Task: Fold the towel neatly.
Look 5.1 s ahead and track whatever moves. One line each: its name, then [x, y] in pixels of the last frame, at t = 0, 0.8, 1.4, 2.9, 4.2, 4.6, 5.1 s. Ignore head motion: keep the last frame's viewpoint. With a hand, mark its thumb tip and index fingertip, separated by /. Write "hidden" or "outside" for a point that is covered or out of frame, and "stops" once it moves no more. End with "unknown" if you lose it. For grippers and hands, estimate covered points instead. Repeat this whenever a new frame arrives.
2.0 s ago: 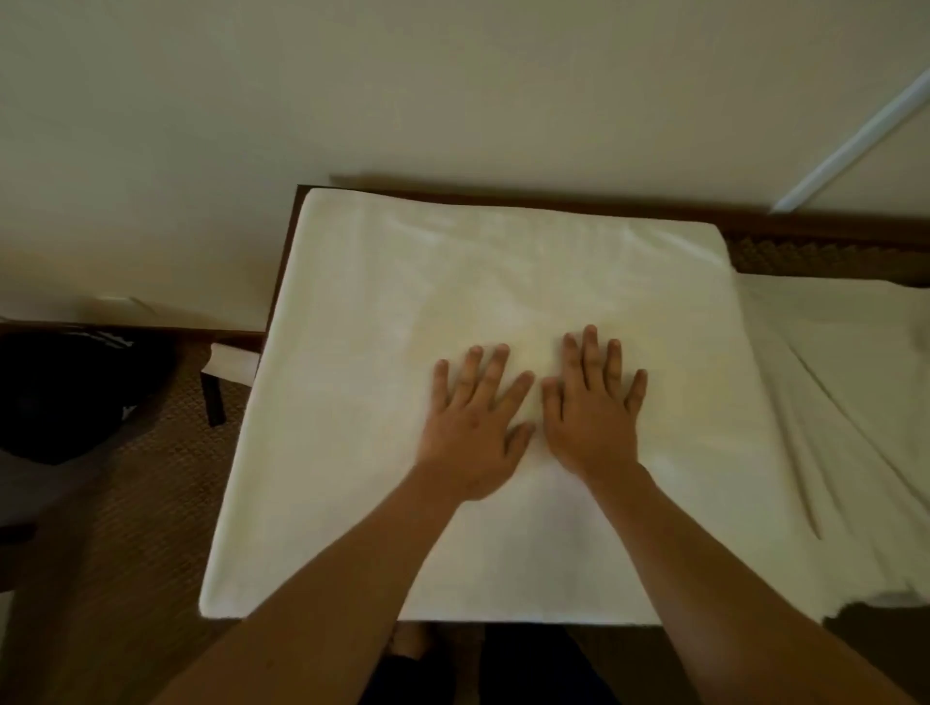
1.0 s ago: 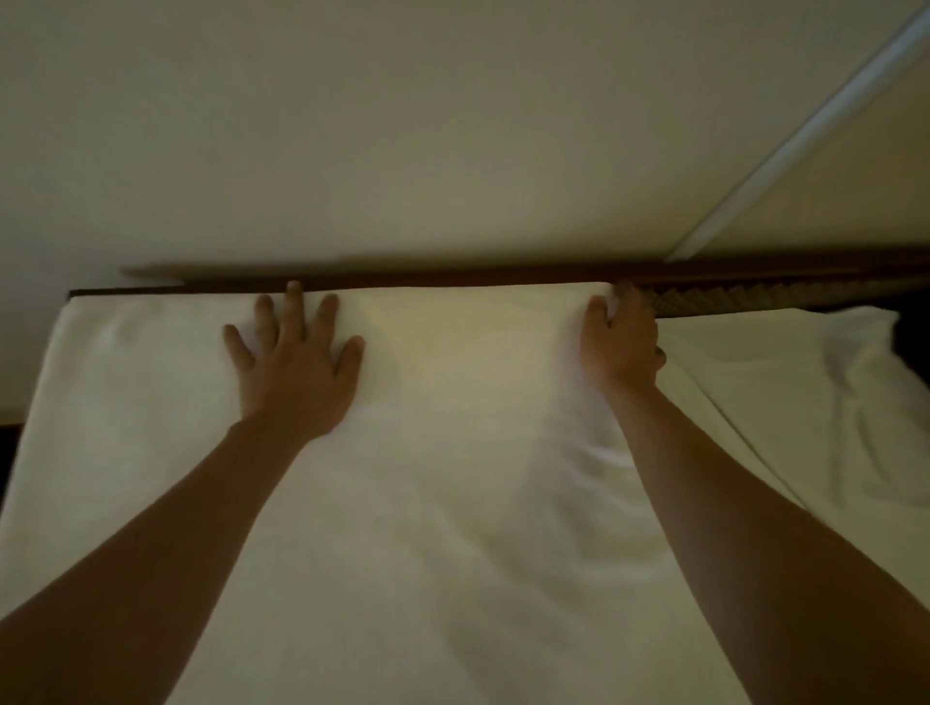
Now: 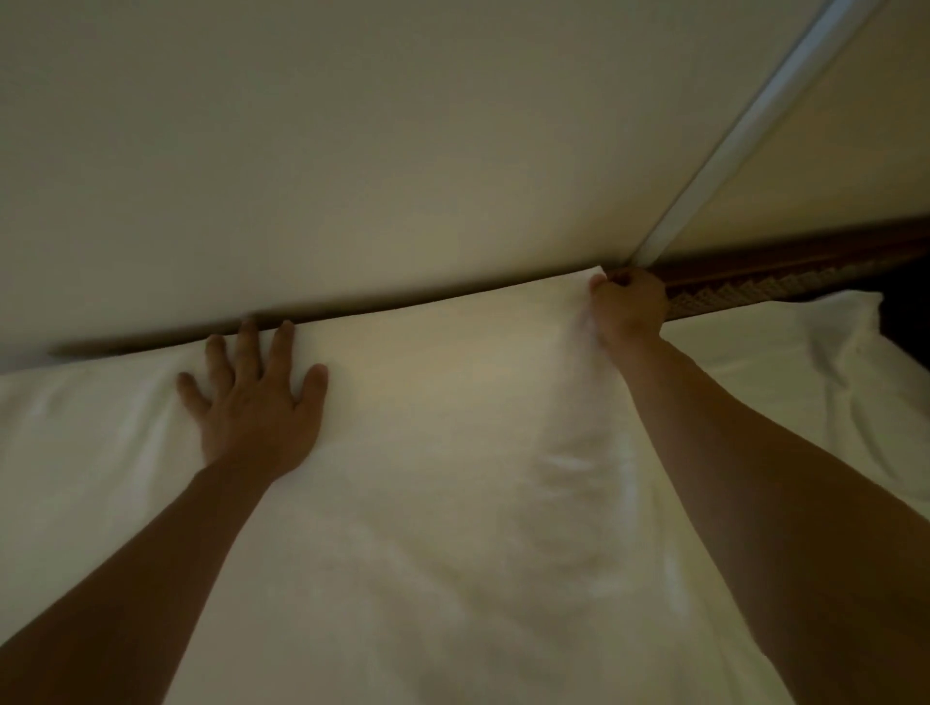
white towel with gold hotel lettering: [400, 596] [366, 645] [342, 682] [430, 665] [456, 599] [459, 614] [453, 626]
left hand: [316, 368]/[279, 325] [49, 416]/[2, 378] outside [459, 373]/[450, 355] [281, 371]/[244, 358] [284, 405]/[244, 400] [275, 501]/[268, 552]
right hand: [600, 277]/[599, 287] [411, 376]/[438, 332] outside [586, 502]/[579, 513] [543, 310]/[559, 325] [565, 360]/[580, 350] [579, 428]/[590, 438]

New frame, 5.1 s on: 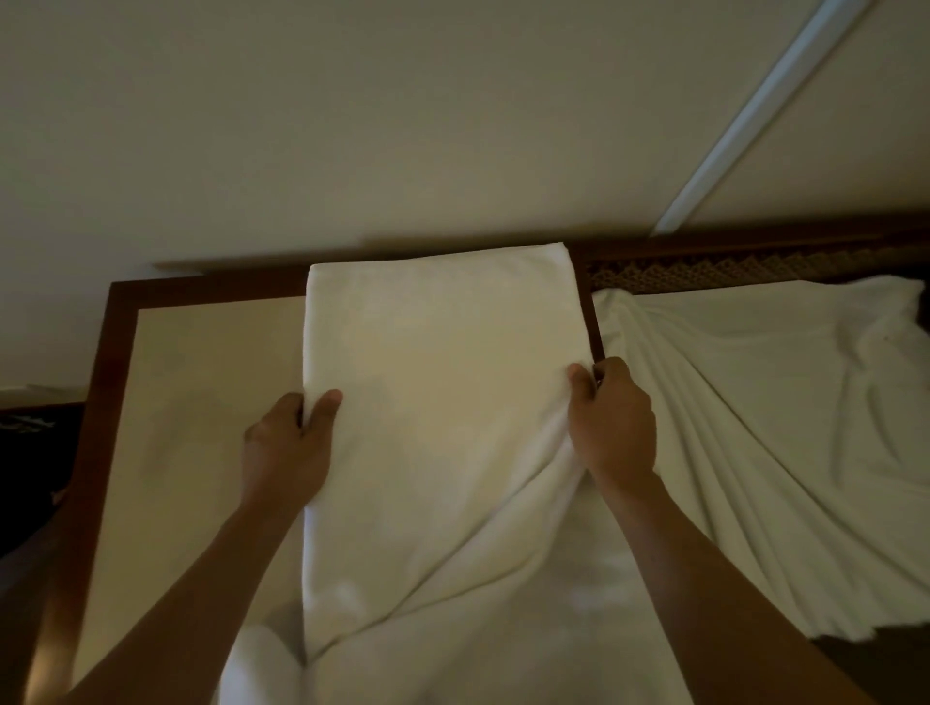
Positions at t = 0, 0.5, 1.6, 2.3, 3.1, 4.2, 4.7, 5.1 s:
white towel with gold hotel lettering: [458, 531] [467, 523] [449, 667] outside [481, 673] [473, 681] [476, 647] [473, 617]
left hand: [324, 391]/[315, 431] [408, 412]/[387, 366] outside outside outside outside outside outside/[311, 704]
right hand: [581, 364]/[592, 377] [478, 389]/[490, 341] outside/[491, 633] outside outside outside outside outside

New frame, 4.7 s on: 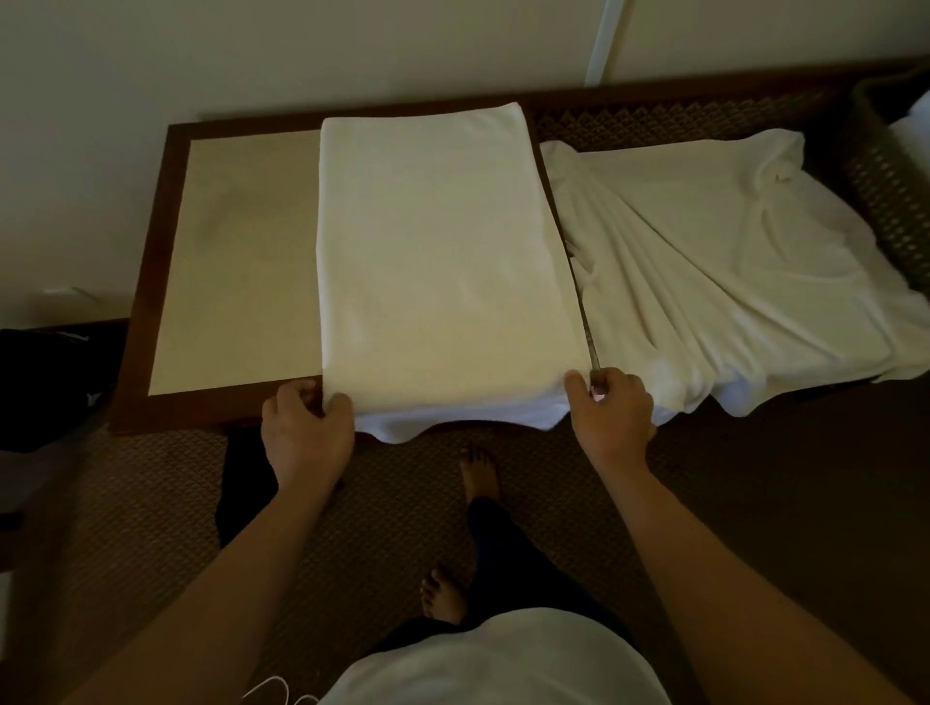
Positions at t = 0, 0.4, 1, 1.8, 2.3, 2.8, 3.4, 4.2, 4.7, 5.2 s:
white towel with gold hotel lettering: [443, 291] [442, 290] [440, 281] [441, 273] [439, 271] [441, 264] [434, 234] [428, 272] [427, 272] [432, 299]
left hand: [340, 392]/[312, 384] [349, 360]/[328, 371] [338, 309]/[319, 325] [329, 250]/[319, 269] [328, 224]/[312, 239] [330, 185]/[303, 179] [370, 158]/[346, 141] [333, 115]/[311, 111] [337, 402]/[315, 380] [314, 408]/[334, 404]
right hand: [573, 371]/[581, 387] [581, 360]/[590, 373] [572, 324]/[584, 345] [554, 248]/[563, 272] [542, 200]/[549, 227] [518, 157]/[532, 178] [486, 141]/[501, 122] [478, 102]/[506, 88] [552, 359]/[557, 343] [556, 379]/[570, 396]

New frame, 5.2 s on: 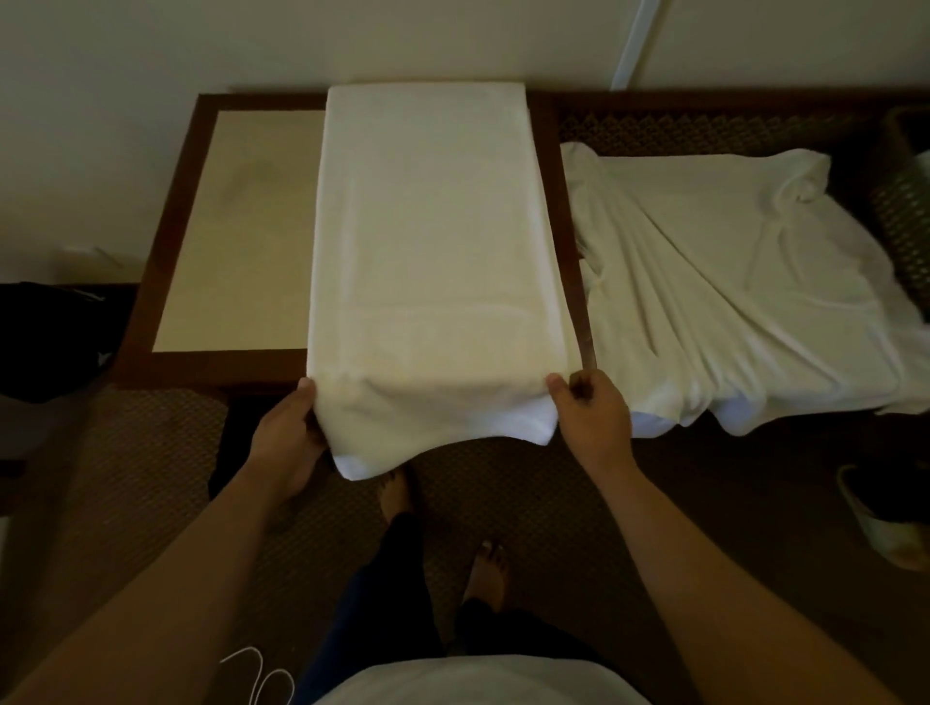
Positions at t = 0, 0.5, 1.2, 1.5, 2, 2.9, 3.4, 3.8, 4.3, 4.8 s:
white towel with gold hotel lettering: [436, 283] [438, 272] [435, 269] [433, 266] [433, 263] [429, 307] [423, 234] [425, 198] stops
left hand: [310, 380]/[331, 379] [325, 380]/[316, 385] [303, 373]/[312, 382] [303, 378]/[311, 384] [323, 391]/[332, 386] [296, 440]/[284, 412] [266, 306]/[287, 297] [319, 184]/[315, 209] [311, 171]/[311, 188] [317, 228]/[299, 224]
right hand: [551, 374]/[563, 392] [570, 381]/[569, 390] [577, 371]/[578, 385] [571, 379]/[571, 400] [536, 406]/[541, 388] [557, 430]/[580, 367] [572, 322]/[552, 289] [523, 188]/[542, 204] [521, 164]/[526, 181] [533, 213]/[558, 213]

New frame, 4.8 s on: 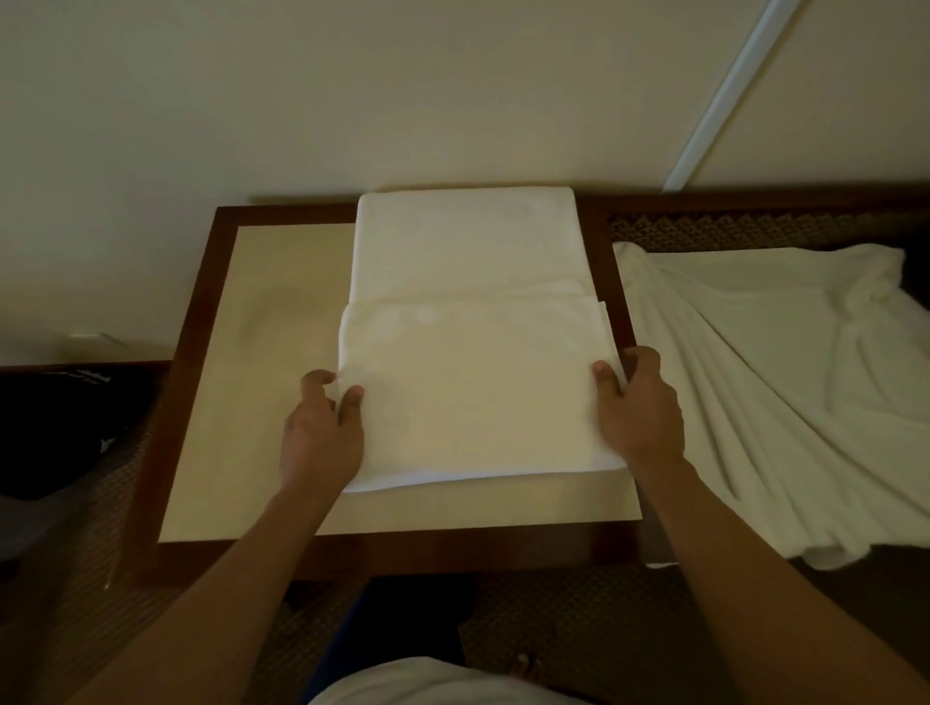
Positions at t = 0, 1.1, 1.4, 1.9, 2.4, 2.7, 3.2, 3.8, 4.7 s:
white towel with gold hotel lettering: [474, 342] [475, 328] [476, 332] [483, 400] [477, 429] [469, 384] [464, 354] [442, 369] [695, 456]
left hand: [352, 386]/[331, 375] [402, 328]/[388, 299] [382, 472]/[371, 410] [344, 498]/[341, 484] [281, 363]/[295, 362] [341, 297]/[336, 304] [454, 381]/[458, 339] [377, 357]/[367, 368] [686, 418]/[631, 372]
right hand: [602, 362]/[627, 354] [553, 325]/[570, 279] [571, 462]/[569, 384] [622, 489]/[614, 460] [644, 328]/[649, 315] [572, 279]/[580, 281] [504, 293]/[527, 282] [478, 352]/[501, 358] [742, 474]/[745, 451]

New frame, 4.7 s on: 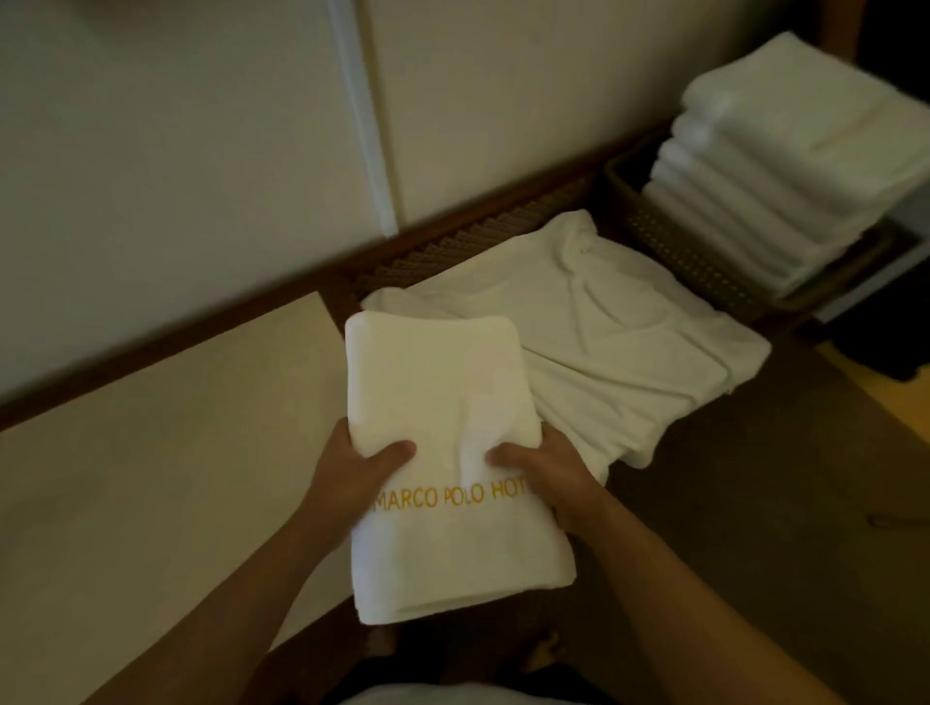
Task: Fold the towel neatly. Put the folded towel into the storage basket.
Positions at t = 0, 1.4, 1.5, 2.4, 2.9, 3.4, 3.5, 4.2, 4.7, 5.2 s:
white towel with gold hotel lettering: [450, 465] outside outside [762, 136] [762, 148] [742, 154] [735, 152] [732, 161] [744, 145] [744, 145]
left hand: [415, 446]/[383, 419] outside outside [841, 90]/[812, 124] [874, 112]/[816, 144] [813, 43]/[772, 93] [801, 53]/[763, 101] [800, 61]/[744, 67] [808, 118]/[782, 120] [579, 282]/[563, 283]
right hand: [488, 461]/[494, 437] outside outside [917, 80]/[894, 102] outside/[900, 128] [875, 2]/[869, 33] outside/[857, 26] [842, 26]/outside [830, 90]/[798, 71] [615, 251]/[600, 254]

